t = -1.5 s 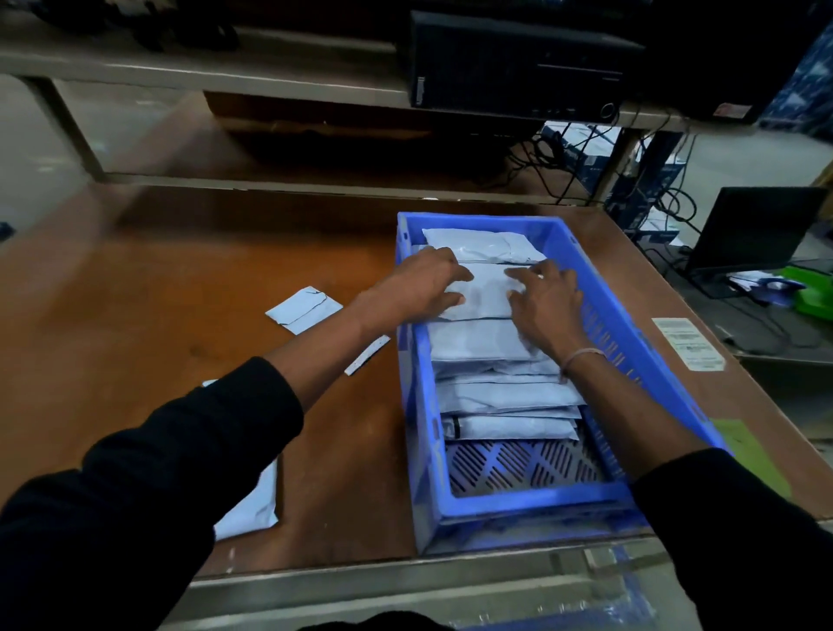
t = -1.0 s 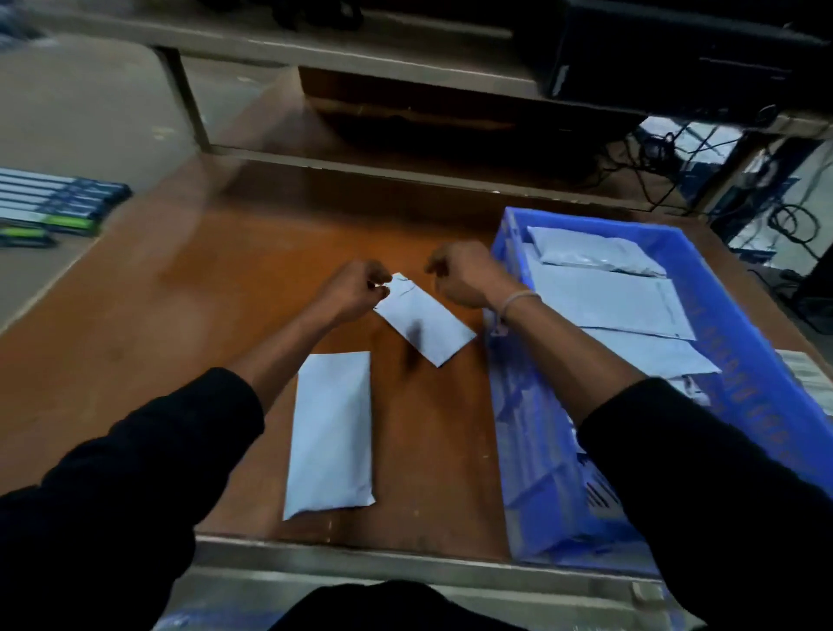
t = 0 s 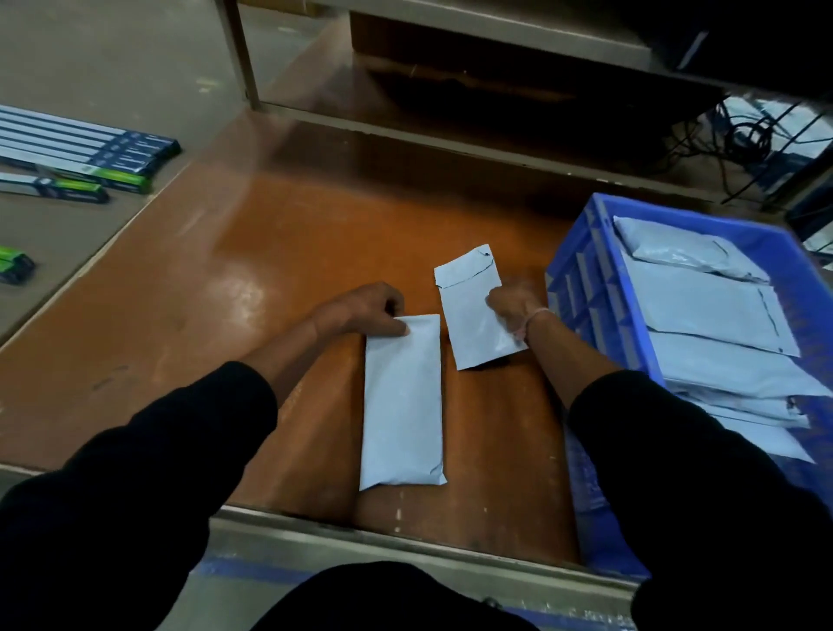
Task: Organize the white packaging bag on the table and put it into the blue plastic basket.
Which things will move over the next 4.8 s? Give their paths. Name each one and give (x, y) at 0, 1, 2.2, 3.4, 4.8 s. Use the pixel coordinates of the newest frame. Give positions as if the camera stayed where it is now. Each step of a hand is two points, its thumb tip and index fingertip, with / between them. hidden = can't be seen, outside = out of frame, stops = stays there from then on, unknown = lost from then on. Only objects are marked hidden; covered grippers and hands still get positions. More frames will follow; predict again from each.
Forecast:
blue plastic basket: (696, 358) (696, 358) (696, 358) (696, 358) (728, 430)
long white packaging bag: (404, 401) (559, 242) outside (774, 318) outside
small white packaging bag: (478, 307) (598, 225) (737, 271) (701, 253) (701, 253)
left hand: (406, 328)/(397, 323) (501, 168)/(527, 174) (741, 127)/(751, 58) (676, 310)/(664, 297) (646, 320)/(639, 285)
right hand: (496, 299)/(496, 297) (637, 222)/(640, 193) (706, 275)/(721, 239) (755, 325)/(768, 290) outside

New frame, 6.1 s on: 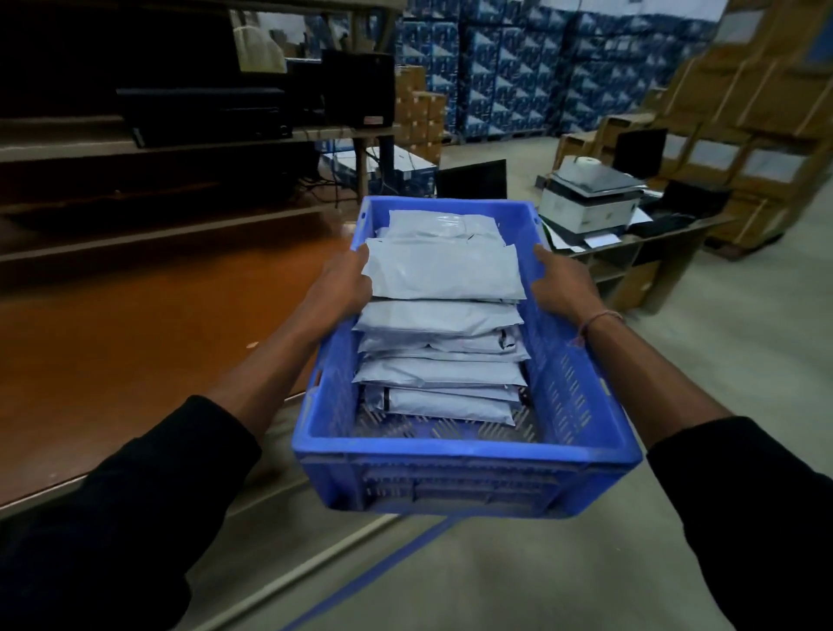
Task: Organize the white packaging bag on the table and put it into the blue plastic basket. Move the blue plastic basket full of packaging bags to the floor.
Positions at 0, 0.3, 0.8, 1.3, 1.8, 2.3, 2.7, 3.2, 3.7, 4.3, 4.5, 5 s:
blue plastic basket: (458, 351) (544, 345) (601, 354) (606, 390) (571, 466) (541, 504) (531, 519) (532, 516) stops
left hand: (359, 279)/(360, 268) (460, 268)/(459, 265) (538, 281)/(542, 264) (558, 325)/(566, 303) (536, 405)/(547, 393) (518, 452)/(531, 444) (514, 470)/(526, 463) (512, 471)/(524, 462) (545, 442)/(547, 428) (494, 354)/(500, 338) (448, 321)/(455, 313) (406, 305)/(404, 299)
right hand: (545, 281)/(543, 243) (640, 285)/(640, 249) (692, 313)/(698, 283) (679, 374)/(693, 349) (635, 460)/(648, 441) (588, 514)/(604, 503) (567, 533)/(584, 524) (565, 529)/(579, 524) (583, 462)/(592, 447) (527, 341)/(534, 320) (482, 320)/(482, 300) (424, 320)/(433, 311)

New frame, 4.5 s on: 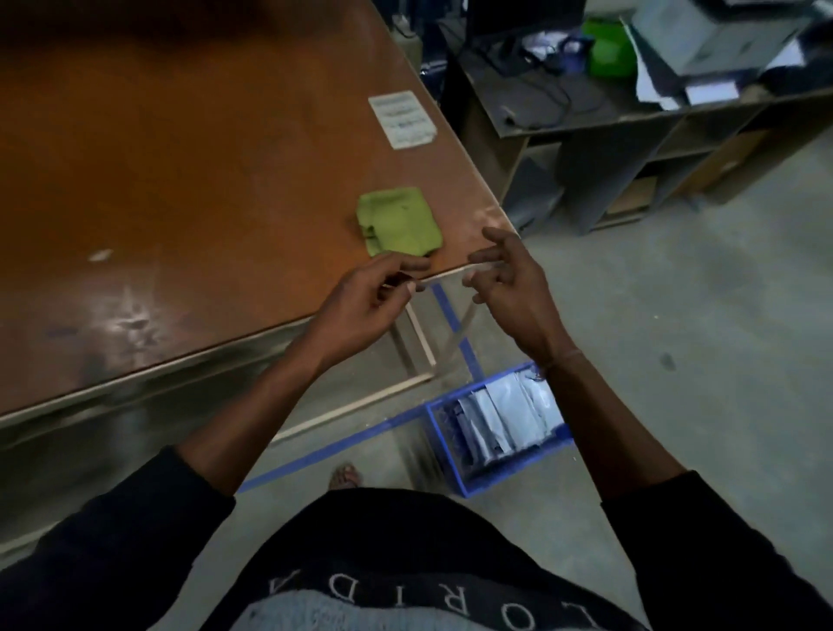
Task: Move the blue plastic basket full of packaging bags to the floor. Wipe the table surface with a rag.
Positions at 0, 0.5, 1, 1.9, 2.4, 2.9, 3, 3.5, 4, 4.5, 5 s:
green rag: (398, 222) (391, 220) (398, 220) (394, 216) (396, 203) (423, 196) (421, 189) (381, 159) (378, 114) (326, 80) (308, 67)
left hand: (408, 283)/(425, 266) (352, 219)/(351, 206) (377, 193)/(369, 200) (372, 197)/(356, 174) (304, 194)/(295, 181) (258, 180)/(244, 173) (258, 178)/(243, 170) (256, 174)/(241, 167) (242, 152)/(225, 150) stops
right hand: (472, 277)/(482, 237) (380, 251)/(399, 234) (408, 229)/(419, 220) (422, 155)/(435, 140) (373, 212)/(372, 179) (394, 200)/(393, 170) (397, 189)/(391, 160) (365, 163)/(354, 138) (348, 110)/(352, 92) (301, 80)/(297, 62) (280, 65)/(280, 47)

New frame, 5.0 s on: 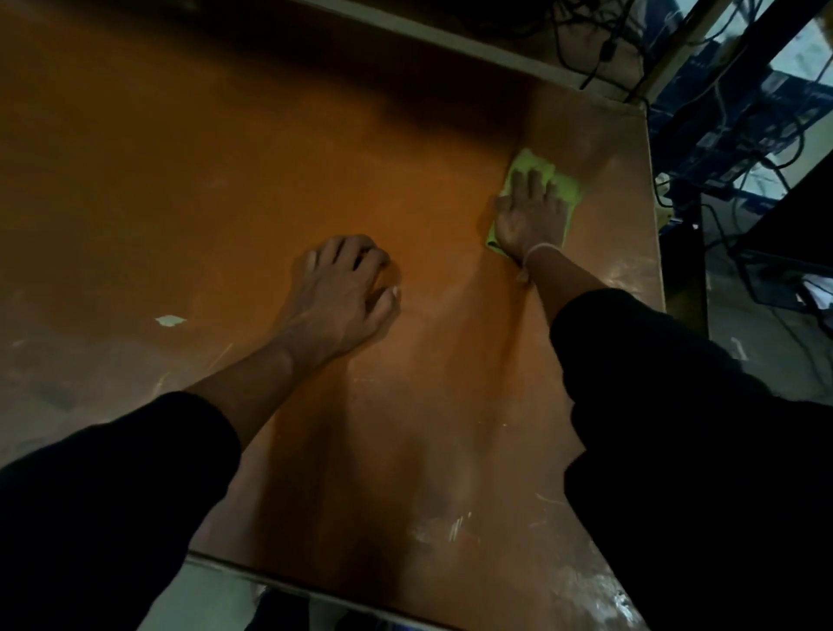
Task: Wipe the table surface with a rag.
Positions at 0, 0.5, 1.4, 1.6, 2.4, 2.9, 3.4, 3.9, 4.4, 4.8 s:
green rag: (534, 206) (529, 256) (406, 390) (384, 455) (406, 366) (407, 274) (409, 194) (370, 147) (336, 145) (335, 225)
left hand: (391, 287)/(380, 261) (387, 287)/(378, 266) (270, 306)/(267, 282) (268, 307)/(264, 281) (262, 311)/(263, 287) (242, 270)/(239, 249) (228, 247)/(220, 225) (231, 245)/(222, 221) (228, 244)/(219, 221) (217, 251)/(215, 231)
right hand: (505, 196)/(518, 174) (503, 249)/(505, 219) (372, 395)/(387, 347) (341, 447)/(377, 391) (377, 366)/(389, 321) (369, 265)/(391, 235) (376, 193)/(383, 166) (335, 140)/(344, 117) (304, 143)/(307, 120) (298, 226)/(307, 191)

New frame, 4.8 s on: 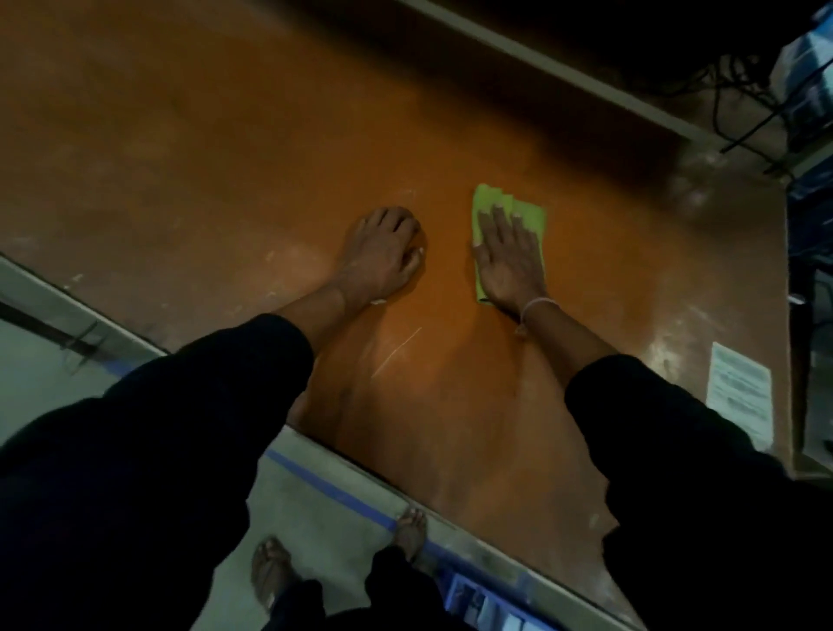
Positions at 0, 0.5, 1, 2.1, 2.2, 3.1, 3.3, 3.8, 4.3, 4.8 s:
green rag: (508, 245) (488, 311) (372, 377) (447, 250) (428, 236) (425, 141) (402, 127) (387, 149) (408, 217) (287, 292)
left hand: (419, 250)/(411, 231) (334, 252)/(329, 234) (330, 254)/(326, 235) (331, 249)/(331, 231) (329, 241)/(329, 223) (294, 186)/(289, 168) (294, 185)/(289, 167) (293, 184)/(287, 168) (288, 184)/(284, 172) (215, 193)/(213, 177)
right hand: (480, 240)/(487, 212) (455, 301)/(472, 271) (350, 386)/(359, 338) (415, 239)/(434, 214) (398, 228)/(414, 201) (393, 130)/(409, 113) (376, 117)/(383, 100) (359, 143)/(368, 120) (378, 207)/(400, 187) (260, 296)/(275, 258)

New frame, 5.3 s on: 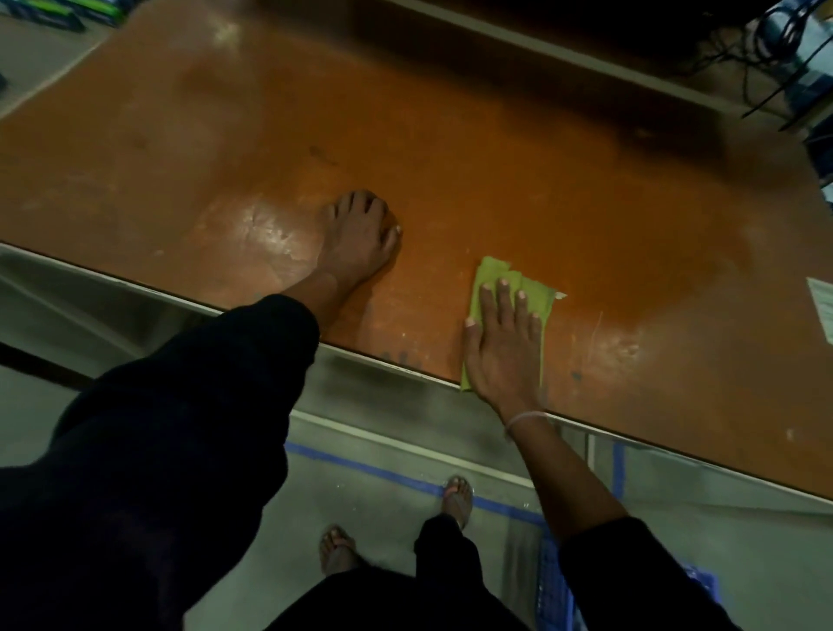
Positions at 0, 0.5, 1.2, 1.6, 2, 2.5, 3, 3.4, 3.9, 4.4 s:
green rag: (508, 323) (462, 282) (456, 193) (450, 165) (435, 130) (432, 104) (405, 141) (440, 174) (351, 231) (372, 275)
left hand: (394, 228)/(377, 217) (389, 225)/(377, 215) (349, 196)/(332, 183) (347, 172)/(331, 159) (346, 171)/(331, 158) (343, 170)/(330, 155) (343, 168)/(330, 155) (339, 171)/(328, 160) (260, 173)/(254, 159) (257, 173)/(250, 160)
right hand: (473, 320)/(489, 290) (441, 284)/(440, 252) (432, 192)/(434, 169) (425, 160)/(432, 140) (411, 127)/(412, 108) (410, 99)/(417, 84) (388, 142)/(383, 120) (414, 168)/(425, 150) (330, 234)/(334, 203) (337, 265)/(372, 245)

